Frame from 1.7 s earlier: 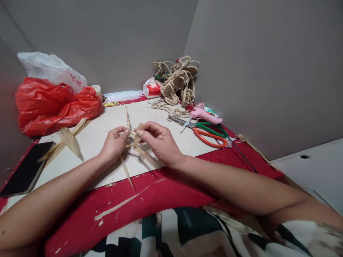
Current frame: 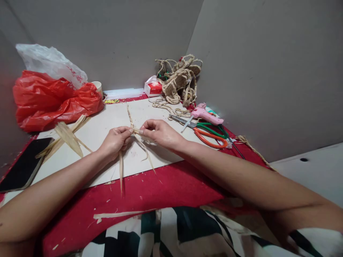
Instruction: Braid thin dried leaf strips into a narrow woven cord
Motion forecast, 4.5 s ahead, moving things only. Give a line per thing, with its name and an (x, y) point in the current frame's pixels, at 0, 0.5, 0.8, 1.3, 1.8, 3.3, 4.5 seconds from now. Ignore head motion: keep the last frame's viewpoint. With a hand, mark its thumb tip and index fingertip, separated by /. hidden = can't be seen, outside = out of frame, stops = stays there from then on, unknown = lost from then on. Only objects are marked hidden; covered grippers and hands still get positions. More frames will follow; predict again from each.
left hand: (136, 131)/(134, 135) (138, 130)/(137, 135) (138, 131)/(137, 135) (137, 132)/(137, 135) (138, 134)/(136, 138) (138, 141)/(139, 139) (138, 138)/(137, 143)
right hand: (139, 131)/(143, 134) (140, 134)/(145, 133) (141, 135)/(144, 135) (141, 135)/(144, 139) (134, 139)/(134, 146) (134, 136)/(142, 138) (137, 140)/(140, 145)

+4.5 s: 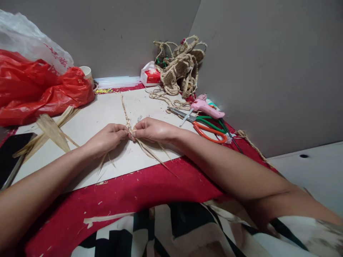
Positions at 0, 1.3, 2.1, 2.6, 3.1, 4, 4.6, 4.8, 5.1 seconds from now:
left hand: (132, 134)/(131, 139) (135, 134)/(128, 137) (130, 138)/(126, 146) (123, 128)/(122, 137) (131, 135)/(132, 141) (135, 136)/(125, 143) (137, 134)/(131, 142) (134, 136)/(129, 143) (130, 141)/(127, 150)
right hand: (131, 136)/(135, 141) (131, 126)/(143, 137) (129, 133)/(135, 138) (130, 135)/(131, 138) (131, 135)/(134, 143) (135, 154)/(134, 156) (130, 131)/(135, 142) (131, 133)/(140, 139) (131, 134)/(134, 141)

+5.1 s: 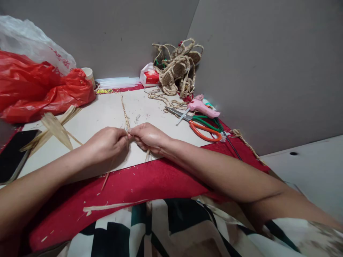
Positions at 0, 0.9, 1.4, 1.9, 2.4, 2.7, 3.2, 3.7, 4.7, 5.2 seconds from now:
braided dried leaf cord: (127, 123) (125, 123) (128, 123) (128, 126) (126, 124) (126, 125) (125, 126) (122, 125) (121, 128) (106, 112)
left hand: (127, 138)/(125, 146) (127, 134)/(126, 140) (131, 133)/(128, 141) (132, 135)/(126, 143) (133, 135)/(131, 142) (126, 139)/(123, 148) (130, 143)/(125, 153) (129, 133)/(127, 144) (127, 138)/(127, 140) (121, 142)/(123, 132)
right hand: (128, 131)/(131, 138) (129, 136)/(130, 141) (133, 134)/(135, 140) (130, 159)/(134, 162) (124, 133)/(133, 143) (127, 135)/(131, 141) (125, 138)/(130, 140) (122, 139)/(127, 143) (82, 104)/(82, 107) unknown

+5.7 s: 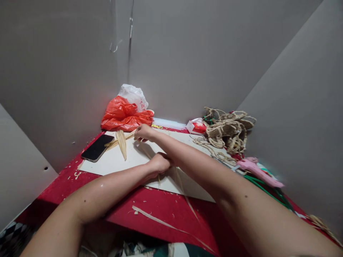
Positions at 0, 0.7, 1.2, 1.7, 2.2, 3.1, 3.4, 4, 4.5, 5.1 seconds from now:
braided dried leaf cord: (174, 144) (178, 151) (181, 153) (180, 152) (180, 151) (178, 150) (179, 151) (182, 152) stops
thin dried leaf strip: (145, 146) (201, 178) (192, 184) (193, 183) (197, 187) (212, 177) (218, 173) stops
right hand: (135, 139)/(136, 137) (186, 155)/(188, 155) (178, 167)/(184, 171) (178, 166)/(182, 169) (178, 166)/(182, 168) (196, 159)/(196, 158) (174, 176)/(180, 181) (194, 158)/(195, 159) (190, 162)/(192, 165) (188, 162)/(189, 159)

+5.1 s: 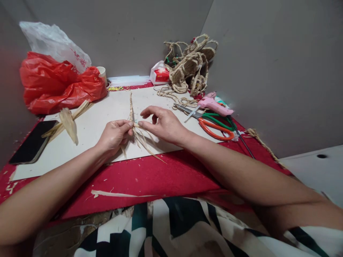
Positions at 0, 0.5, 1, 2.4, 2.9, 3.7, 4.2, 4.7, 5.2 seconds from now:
left hand: (136, 124)/(133, 130) (136, 124)/(134, 131) (137, 126)/(133, 132) (133, 131)/(136, 134) (136, 139)/(139, 135) (138, 129)/(134, 136) (140, 130)/(137, 137) (138, 132)/(136, 138) (140, 129)/(137, 136)
right hand: (139, 125)/(141, 122) (135, 131)/(141, 136) (131, 134)/(133, 143) (134, 130)/(134, 136) (132, 133)/(140, 135) (135, 132)/(139, 136) (137, 133)/(144, 139) (135, 134)/(136, 143) (135, 162)/(143, 166)

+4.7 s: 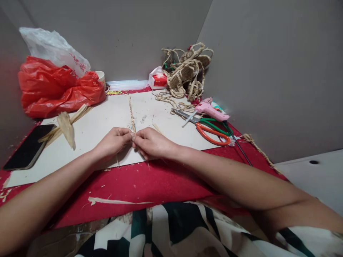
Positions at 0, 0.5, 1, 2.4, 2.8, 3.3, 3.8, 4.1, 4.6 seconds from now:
thin dried leaf strip: (158, 129) (158, 129) (161, 133) (138, 151) (131, 151) (129, 150) (121, 172) (134, 169) (139, 160)
left hand: (137, 137)/(134, 144) (139, 135)/(136, 141) (138, 134)/(135, 139) (137, 132)/(133, 138) (137, 131)/(132, 137) (138, 134)/(137, 140) (135, 143)/(136, 148) (139, 147)/(140, 145) (135, 136)/(134, 142)
right hand: (133, 139)/(134, 149) (133, 168)/(141, 172) (146, 120)/(151, 127) (135, 134)/(140, 129) (138, 127)/(141, 124) (134, 135)/(141, 140) (133, 138)/(140, 143) (132, 138)/(139, 142) (132, 137)/(134, 141)

